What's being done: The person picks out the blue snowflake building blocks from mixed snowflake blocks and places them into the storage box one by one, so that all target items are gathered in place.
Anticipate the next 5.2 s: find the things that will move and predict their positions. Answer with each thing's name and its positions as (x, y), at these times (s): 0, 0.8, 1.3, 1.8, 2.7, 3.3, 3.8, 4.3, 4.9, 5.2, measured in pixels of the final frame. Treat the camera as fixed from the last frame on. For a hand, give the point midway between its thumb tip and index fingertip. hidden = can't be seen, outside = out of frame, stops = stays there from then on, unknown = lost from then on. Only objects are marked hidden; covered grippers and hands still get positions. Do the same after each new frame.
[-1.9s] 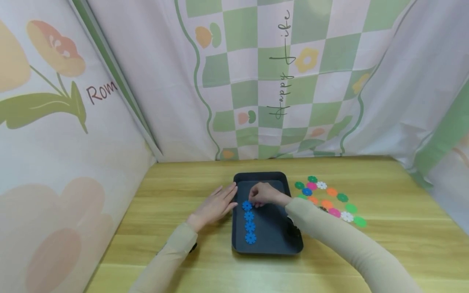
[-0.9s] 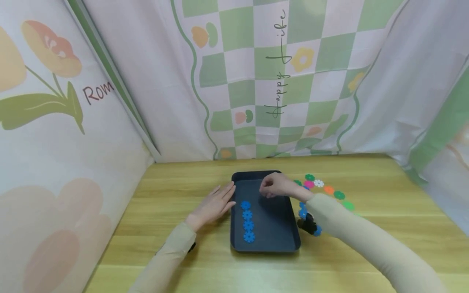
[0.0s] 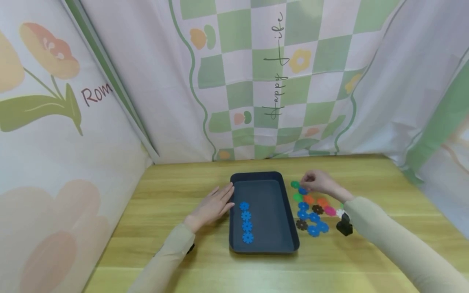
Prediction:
blue snowflake block: (303, 191) (301, 189) (301, 190) (299, 191) (298, 188) (282, 177) (262, 185) (249, 193) (244, 196) (244, 197)
right hand: (310, 185) (312, 191) (312, 191) (313, 192) (311, 188) (295, 175) (275, 182) (262, 190) (256, 192) (256, 193)

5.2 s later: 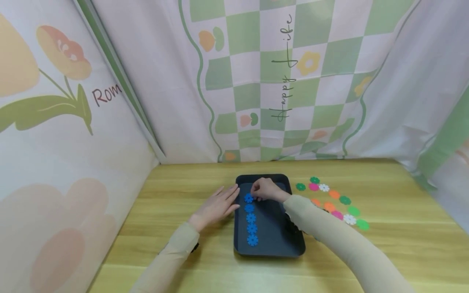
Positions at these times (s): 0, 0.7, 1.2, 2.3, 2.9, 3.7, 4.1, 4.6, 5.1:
blue snowflake block: (330, 232) (330, 232) (330, 232) (330, 232) (330, 232) (329, 230) (330, 230) (329, 226) (306, 218)
right hand: (261, 195) (261, 195) (263, 196) (286, 191) (323, 210) (340, 232) (342, 233) (339, 221) (317, 214)

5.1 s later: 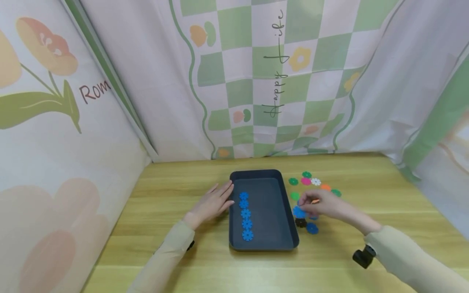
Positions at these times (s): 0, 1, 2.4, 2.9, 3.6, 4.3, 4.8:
blue snowflake block: (299, 212) (265, 231) stops
right hand: (309, 208) (277, 226) (289, 216) (318, 217) (323, 229) stops

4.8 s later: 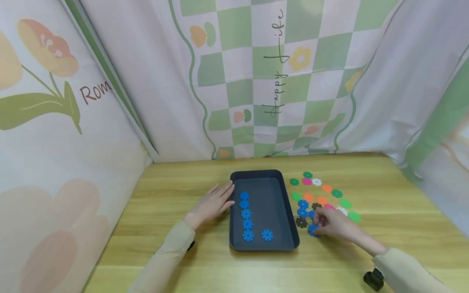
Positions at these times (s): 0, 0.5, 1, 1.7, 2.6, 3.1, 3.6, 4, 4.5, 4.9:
blue snowflake block: (312, 230) (310, 227) (301, 211) (272, 211) (265, 221) stops
right hand: (324, 230) (321, 225) (314, 209) (286, 209) (278, 218) (279, 219) (280, 220) (279, 220) (279, 217) (291, 206)

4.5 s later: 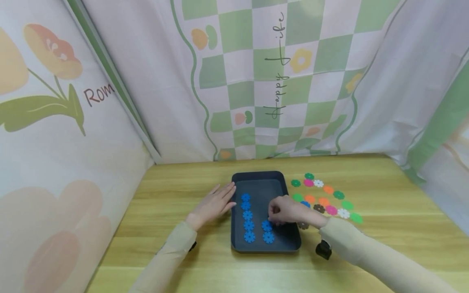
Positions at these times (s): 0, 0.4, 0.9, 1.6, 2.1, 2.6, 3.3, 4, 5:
blue snowflake block: (315, 217) (315, 217) (315, 217) (314, 216) (314, 216) (309, 208) (276, 202) (266, 213) (265, 215)
right hand: (280, 219) (292, 208) (318, 209) (326, 217) (326, 218) (319, 205) (286, 198) (276, 208) (277, 209)

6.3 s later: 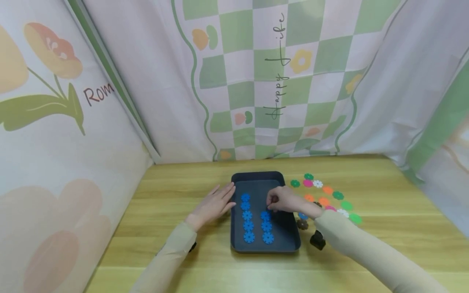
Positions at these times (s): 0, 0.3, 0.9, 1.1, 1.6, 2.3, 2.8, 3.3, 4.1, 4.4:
blue snowflake block: (303, 207) (303, 207) (303, 207) (303, 207) (304, 205) (303, 205) (292, 192) (271, 196) (264, 204) (264, 205)
right hand: (279, 207) (289, 200) (313, 202) (315, 205) (315, 207) (314, 201) (304, 189) (282, 191) (275, 199) (275, 200)

